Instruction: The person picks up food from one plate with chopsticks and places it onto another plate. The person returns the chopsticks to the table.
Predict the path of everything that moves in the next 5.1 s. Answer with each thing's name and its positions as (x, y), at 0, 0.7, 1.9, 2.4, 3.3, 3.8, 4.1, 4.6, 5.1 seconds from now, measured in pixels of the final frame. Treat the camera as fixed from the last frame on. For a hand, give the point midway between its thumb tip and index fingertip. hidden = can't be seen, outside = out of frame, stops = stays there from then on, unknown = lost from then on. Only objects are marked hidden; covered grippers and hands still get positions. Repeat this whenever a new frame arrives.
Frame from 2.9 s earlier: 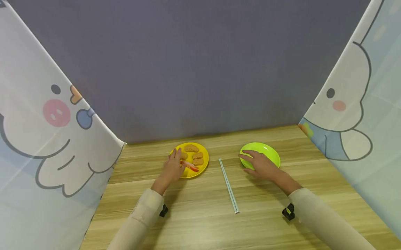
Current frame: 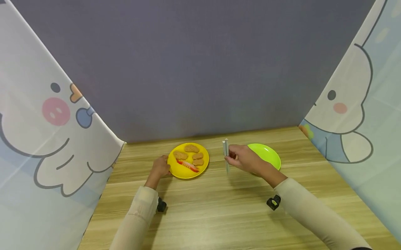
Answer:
pale blue chopsticks: (226, 154) (229, 160) (227, 152) (223, 148) (215, 150) stops
right hand: (228, 161) (229, 164) (222, 157) (215, 146) (209, 147) (212, 147) stops

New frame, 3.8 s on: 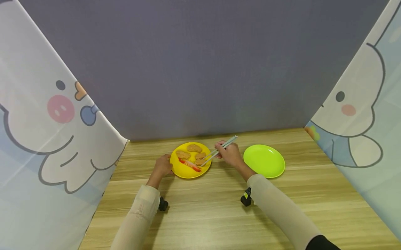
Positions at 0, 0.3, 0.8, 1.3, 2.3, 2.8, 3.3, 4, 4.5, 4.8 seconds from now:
pale blue chopsticks: (219, 150) (219, 149) (218, 150) (220, 149) (239, 144) (253, 145) (266, 145) (276, 148) (279, 150) (279, 150)
small brown chicken nugget: (200, 162) (200, 162) (200, 162) (200, 162) (213, 154) (225, 155) (235, 154) (247, 157) (251, 159) (251, 158)
right hand: (215, 148) (215, 147) (214, 147) (216, 145) (237, 140) (251, 141) (264, 141) (275, 145) stops

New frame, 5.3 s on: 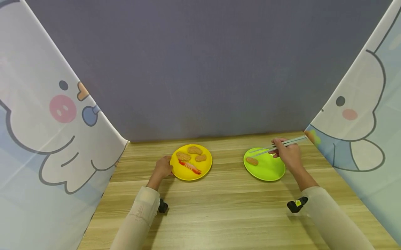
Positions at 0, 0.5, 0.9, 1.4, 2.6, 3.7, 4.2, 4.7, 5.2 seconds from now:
pale blue chopsticks: (278, 146) (259, 143) (239, 146) (222, 150) (213, 154) (216, 153) (229, 149) (245, 146) (262, 145)
red and white crab leg: (190, 167) (190, 167) (190, 167) (190, 167) (190, 166) (192, 162) (202, 157) (217, 152) (231, 150)
right hand: (276, 142) (257, 138) (237, 140) (218, 147) (209, 152) (213, 149) (225, 145) (243, 141) (261, 140)

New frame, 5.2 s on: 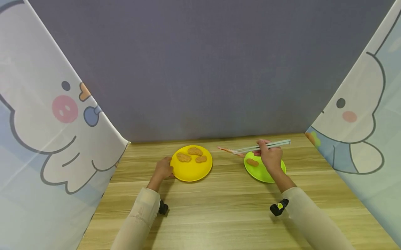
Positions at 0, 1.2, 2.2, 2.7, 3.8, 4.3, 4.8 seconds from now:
pale blue chopsticks: (263, 147) (296, 155) (299, 157) (296, 150) (241, 148) (229, 147) (221, 149)
red and white crab leg: (232, 151) (261, 156) (265, 160) stops
right hand: (261, 142) (295, 151) (300, 152) (298, 141) (239, 144) (223, 143) (218, 143)

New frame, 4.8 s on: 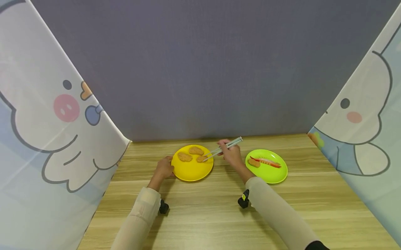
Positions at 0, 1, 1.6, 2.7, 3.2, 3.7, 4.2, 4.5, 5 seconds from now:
pale blue chopsticks: (222, 149) (219, 150) (218, 149) (220, 148) (227, 147) (240, 146) (257, 148) (264, 149) (277, 154)
small brown chicken nugget: (202, 159) (202, 159) (202, 159) (201, 158) (205, 155) (215, 154) (228, 155) (234, 157) (247, 164)
right hand: (219, 143) (215, 145) (213, 145) (217, 144) (225, 142) (239, 141) (256, 141) (263, 144) (276, 149)

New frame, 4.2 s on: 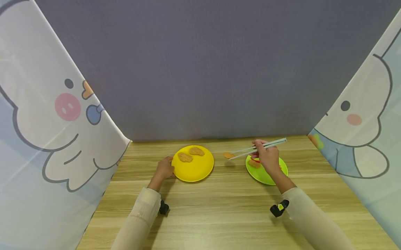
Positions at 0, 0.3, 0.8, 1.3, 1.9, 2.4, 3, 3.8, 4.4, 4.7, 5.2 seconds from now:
pale blue chopsticks: (258, 149) (265, 151) (278, 155) (284, 158) (282, 159) (285, 157) (273, 151) (244, 146) (225, 146) (215, 148) (207, 150)
small brown chicken nugget: (229, 156) (235, 158) (248, 164) (255, 170) stops
right hand: (257, 142) (264, 145) (276, 150) (282, 153) (283, 153) (285, 151) (270, 145) (241, 140) (220, 141) (211, 143) (202, 145)

